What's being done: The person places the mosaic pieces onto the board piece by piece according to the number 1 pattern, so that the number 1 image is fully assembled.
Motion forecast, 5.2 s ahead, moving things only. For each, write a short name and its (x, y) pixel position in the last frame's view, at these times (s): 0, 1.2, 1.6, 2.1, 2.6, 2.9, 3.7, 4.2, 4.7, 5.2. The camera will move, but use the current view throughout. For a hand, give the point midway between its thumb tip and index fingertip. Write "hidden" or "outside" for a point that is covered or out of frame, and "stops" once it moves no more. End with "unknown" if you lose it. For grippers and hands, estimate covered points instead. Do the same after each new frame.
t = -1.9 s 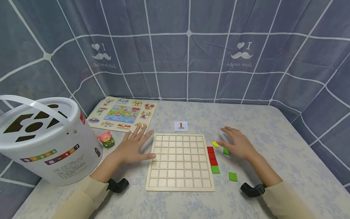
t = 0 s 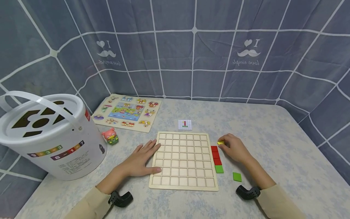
yellow triangular mosaic piece: (220, 143) (217, 142) (210, 144) (197, 143) (187, 142) (183, 143) (175, 143) stops
right hand: (217, 145) (213, 142) (206, 145) (193, 143) (184, 140) (180, 140) (174, 140) stops

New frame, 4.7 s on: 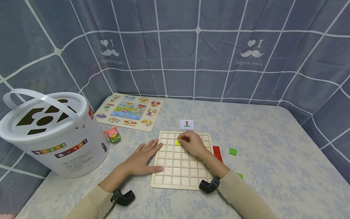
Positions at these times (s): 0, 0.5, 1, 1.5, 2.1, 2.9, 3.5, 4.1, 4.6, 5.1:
right hand: (176, 141) (176, 142) (176, 141) (177, 140) (185, 141) (204, 141) (213, 143) (213, 148) stops

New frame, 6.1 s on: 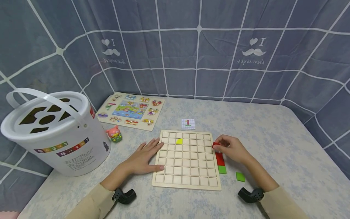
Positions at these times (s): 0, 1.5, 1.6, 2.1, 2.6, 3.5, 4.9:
red square mosaic tile: (217, 145) (195, 142) (193, 141) (188, 140) stops
right hand: (212, 147) (191, 144) (189, 144) (183, 143) (181, 142) (183, 139) (183, 139)

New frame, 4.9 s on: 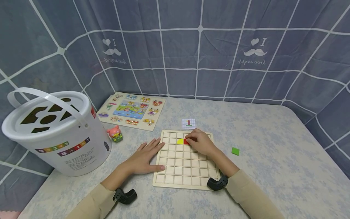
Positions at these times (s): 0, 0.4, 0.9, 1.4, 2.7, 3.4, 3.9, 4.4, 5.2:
right hand: (184, 139) (185, 140) (190, 141) (200, 142) (216, 153) (215, 157) (216, 157) (216, 155) (213, 149)

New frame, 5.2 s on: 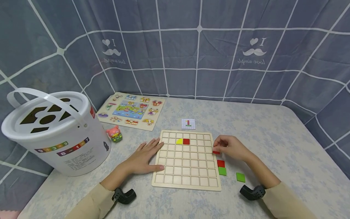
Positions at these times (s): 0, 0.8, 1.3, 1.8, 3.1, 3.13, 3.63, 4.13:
red square mosaic tile: (217, 152) (202, 148) (194, 149) (187, 148) stops
right hand: (212, 149) (198, 144) (189, 146) (182, 145) stops

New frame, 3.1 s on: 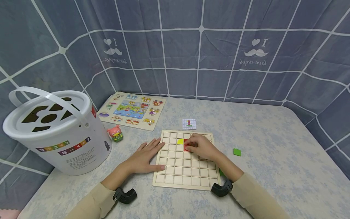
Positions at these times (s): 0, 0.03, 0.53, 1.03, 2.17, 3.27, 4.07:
right hand: (182, 147) (182, 147) (183, 147) (183, 148) (190, 148) (212, 152) (217, 163)

